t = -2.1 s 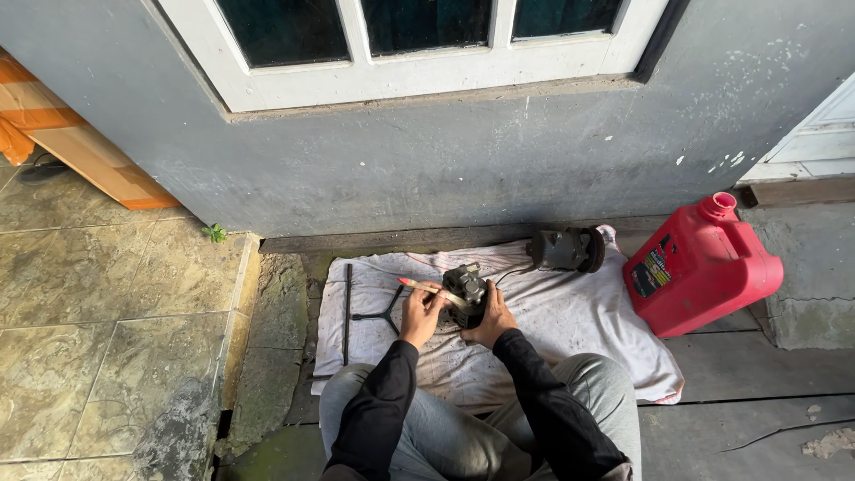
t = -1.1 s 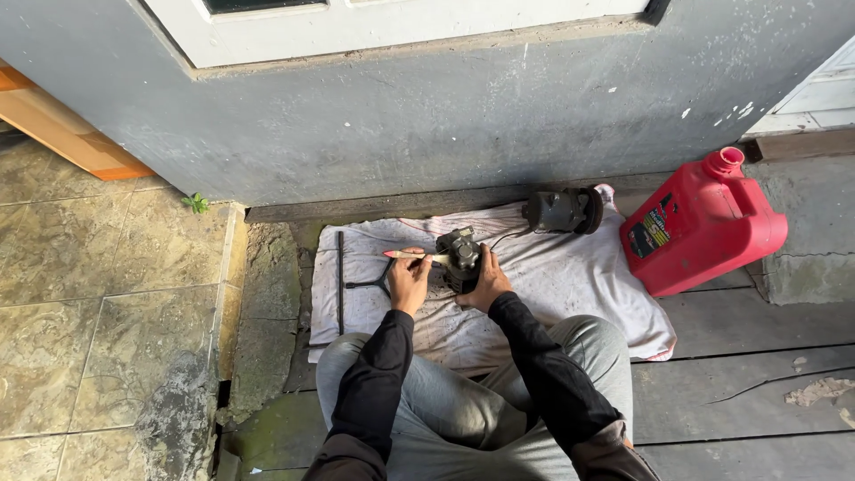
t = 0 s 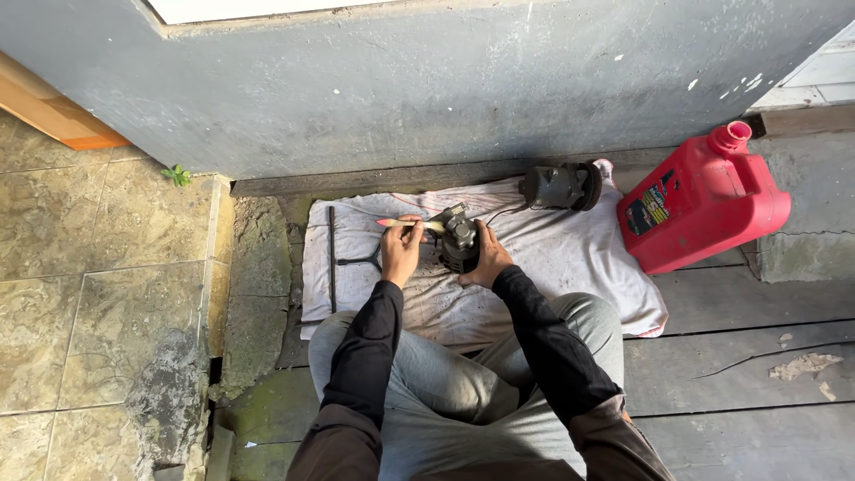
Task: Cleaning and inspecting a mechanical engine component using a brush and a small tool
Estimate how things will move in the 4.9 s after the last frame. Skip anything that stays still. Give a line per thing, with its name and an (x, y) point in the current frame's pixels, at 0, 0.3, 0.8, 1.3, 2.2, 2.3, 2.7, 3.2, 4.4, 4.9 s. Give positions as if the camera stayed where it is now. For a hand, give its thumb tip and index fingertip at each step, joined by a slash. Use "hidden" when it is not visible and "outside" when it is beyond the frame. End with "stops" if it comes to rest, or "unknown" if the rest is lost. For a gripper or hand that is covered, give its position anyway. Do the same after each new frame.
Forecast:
small paintbrush with red tip: (410, 223) (411, 223) (416, 226) (415, 230) (417, 231) (414, 231) (409, 231) (402, 237) (395, 245) (377, 245)
metal engine component: (456, 238) (452, 237) (453, 240) (456, 241) (459, 245) (460, 245) (464, 245) (472, 249) (467, 252) (436, 258)
left hand: (421, 226)/(422, 223) (419, 223)/(419, 217) (425, 228)/(428, 224) (426, 229)/(426, 231) (428, 233)/(431, 231) (424, 233)/(421, 232) (418, 233)/(417, 232) (411, 237)/(411, 235) (407, 246)/(408, 244) (393, 245)/(390, 244)
right hand: (458, 279)/(475, 218) (461, 278)/(472, 217) (466, 274)/(468, 213) (470, 268)/(468, 215) (480, 268)/(470, 215) (483, 269)/(473, 216) (486, 271)/(477, 217) (472, 273)/(487, 224) (470, 274)/(485, 233) (442, 283)/(448, 237)

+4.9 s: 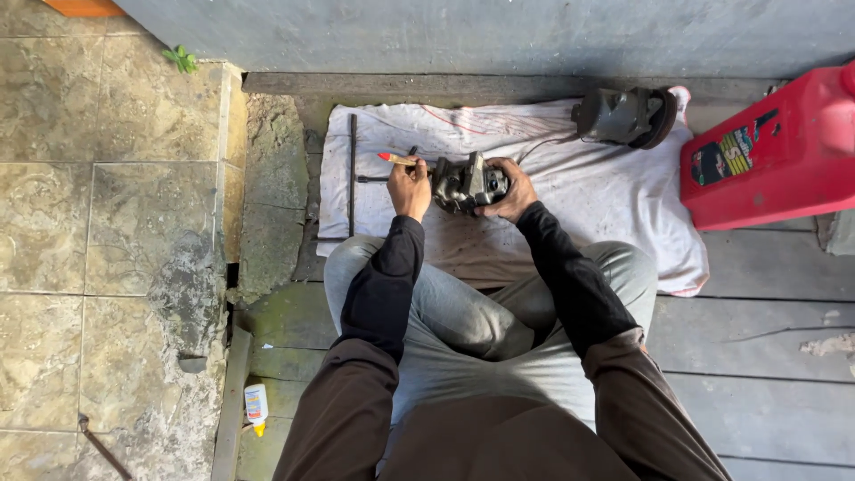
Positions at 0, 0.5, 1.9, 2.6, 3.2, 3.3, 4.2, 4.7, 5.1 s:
small paintbrush with red tip: (405, 162) (411, 168) (430, 168) (432, 164) (429, 163) (440, 163) (431, 163) (439, 172) (426, 164)
metal engine component: (469, 184) (487, 187) (501, 191) stops
left hand: (423, 164)/(420, 162) (424, 167)/(423, 166) (440, 169)/(438, 165) (440, 162)/(438, 162) (440, 161)/(436, 157) (449, 163)/(444, 157) (442, 159)/(438, 165) (446, 168)/(444, 173) (442, 163)/(438, 168)
right hand: (472, 212)/(485, 162) (499, 216)/(510, 163) (511, 207)/(541, 164) (515, 204)/(546, 165) (514, 207)/(545, 167) stops

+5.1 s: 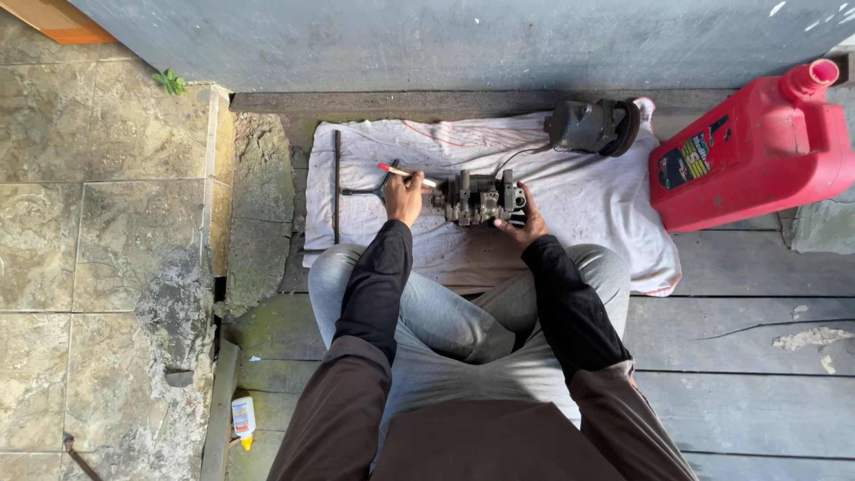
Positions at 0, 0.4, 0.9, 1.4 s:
left hand: (423, 174)/(419, 178) (416, 170)/(415, 172) (415, 175)/(414, 177) (402, 172)/(403, 181)
right hand: (495, 218)/(522, 178) (492, 219)/(517, 180) (484, 223)/(505, 175) (481, 220)/(504, 176)

